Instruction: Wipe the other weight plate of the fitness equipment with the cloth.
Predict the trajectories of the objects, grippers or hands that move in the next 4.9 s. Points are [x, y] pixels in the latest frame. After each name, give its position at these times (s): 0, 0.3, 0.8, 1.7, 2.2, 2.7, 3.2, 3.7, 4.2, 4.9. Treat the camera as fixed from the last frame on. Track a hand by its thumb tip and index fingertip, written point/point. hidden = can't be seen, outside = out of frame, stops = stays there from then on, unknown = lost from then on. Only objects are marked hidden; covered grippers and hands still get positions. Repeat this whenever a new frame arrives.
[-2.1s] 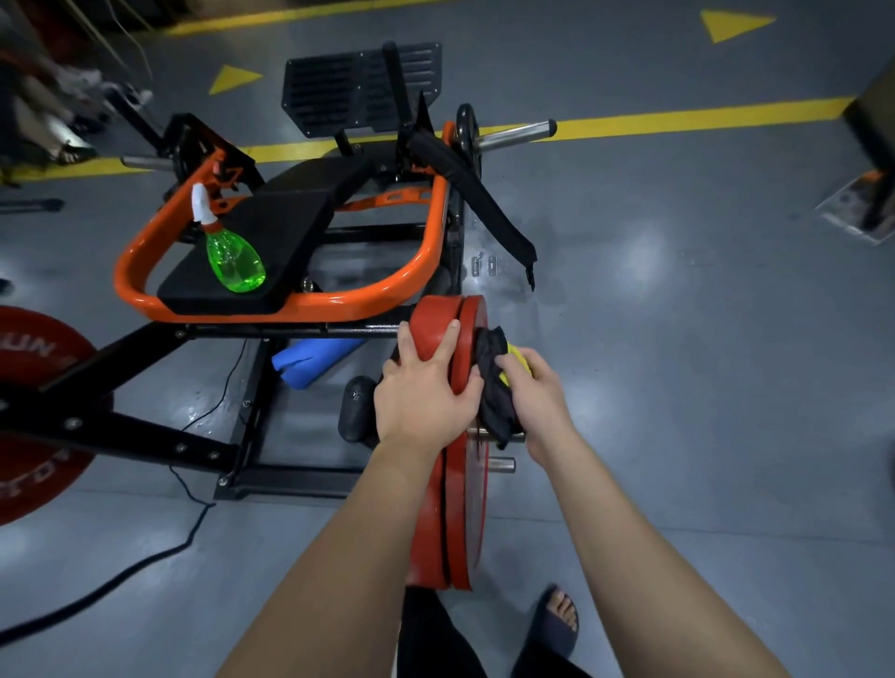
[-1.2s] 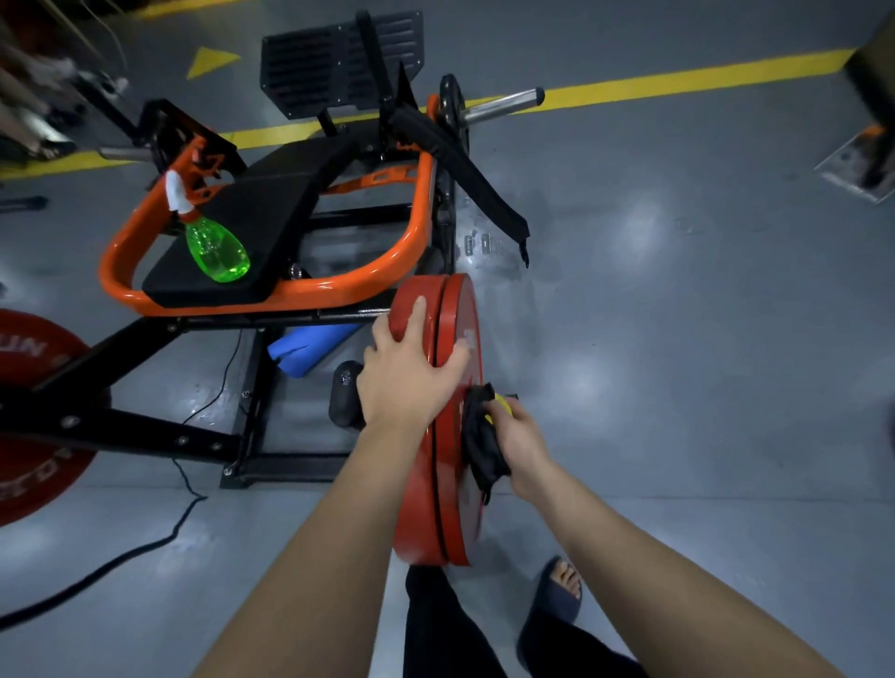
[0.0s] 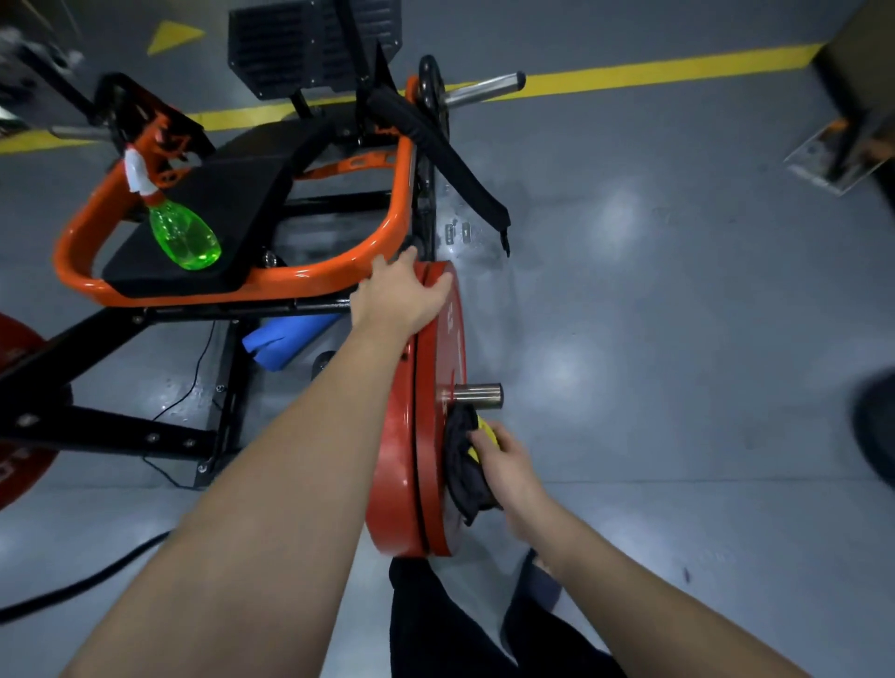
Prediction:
black and yellow cloth: [468, 460] [468, 390] [468, 455] [471, 461] [462, 393] [478, 488] [464, 439] [471, 448] [471, 511] [475, 375]
left hand: [449, 273]/[408, 247] [449, 350]/[388, 299] [450, 270]/[406, 252] [455, 283]/[409, 255] [437, 346]/[406, 272] [464, 311]/[401, 241] [437, 335]/[384, 281] [473, 353]/[378, 295] [438, 298]/[403, 260] [438, 286]/[406, 252]
right hand: [472, 435]/[464, 433] [468, 360]/[462, 363] [466, 430]/[460, 424] [471, 433]/[464, 424] [463, 368]/[454, 363] [475, 457]/[465, 456] [464, 411]/[459, 406] [472, 418]/[463, 414] [472, 485]/[460, 482] [482, 369]/[482, 359]

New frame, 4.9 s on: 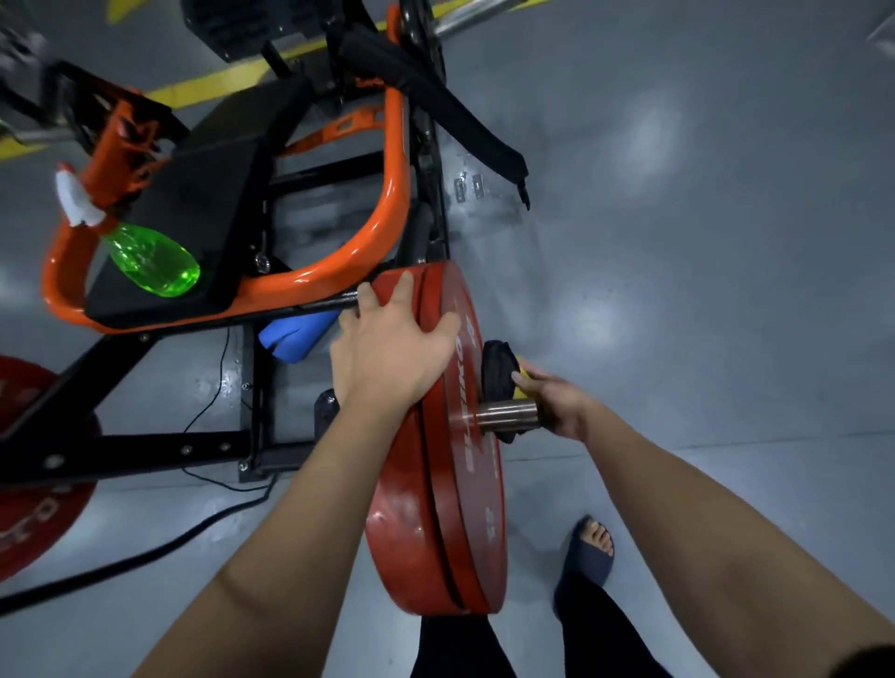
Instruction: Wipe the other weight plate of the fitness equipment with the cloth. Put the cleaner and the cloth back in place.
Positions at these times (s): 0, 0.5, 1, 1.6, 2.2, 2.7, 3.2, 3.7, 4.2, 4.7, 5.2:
black and yellow cloth: [503, 380] [517, 471] [574, 336] outside outside outside outside outside outside outside outside
green spray bottle: [141, 250] [141, 250] [141, 250] [141, 250] [129, 254] [159, 254] outside outside outside outside outside
red weight plates: [441, 440] [434, 434] [445, 427] [489, 319] [489, 319] [489, 319] [489, 319] [489, 319] hidden hidden hidden
left hand: [447, 311]/[402, 266] [444, 298]/[412, 265] [412, 315]/[381, 292] outside outside outside outside outside outside outside outside
right hand: [511, 375]/[510, 359] [518, 452]/[506, 449] [594, 300]/[581, 308] outside [8, 222]/[86, 182] [74, 226]/[87, 231] outside outside outside outside outside

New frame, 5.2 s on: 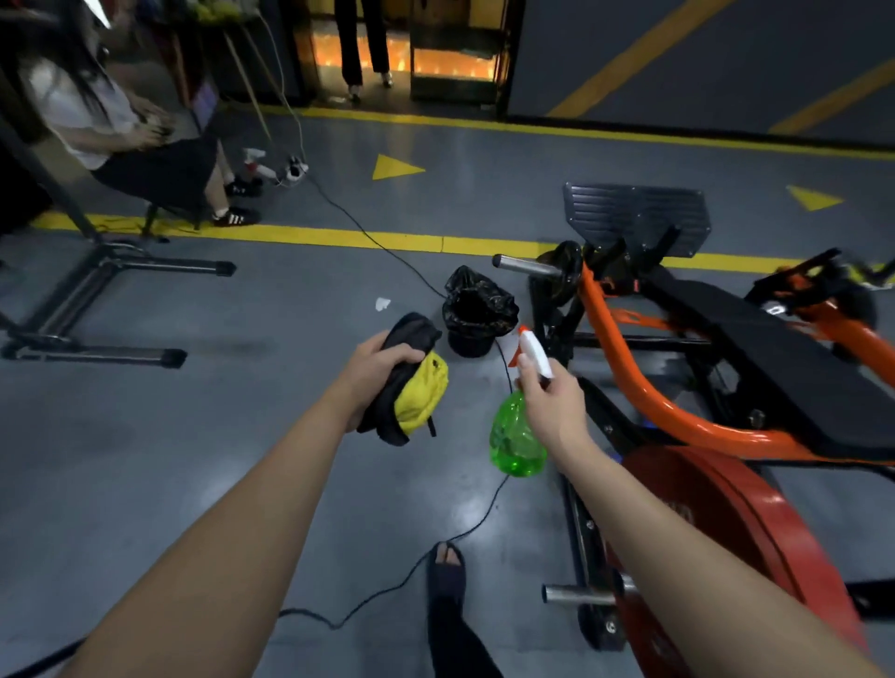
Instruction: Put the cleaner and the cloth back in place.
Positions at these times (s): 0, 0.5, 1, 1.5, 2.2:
black and yellow cloth: [408, 380] [421, 241] [416, 199] [447, 246] [456, 318]
green spray bottle: [519, 421] [483, 253] [462, 229] [474, 286] [473, 359]
left hand: [419, 359]/[419, 353] [431, 221]/[431, 221] [421, 185]/[425, 197] [449, 237]/[454, 243] [460, 308]/[460, 312]
right hand: [525, 357]/[520, 380] [485, 220]/[483, 232] [468, 227]/[470, 237] [479, 291]/[480, 292] [474, 366]/[480, 367]

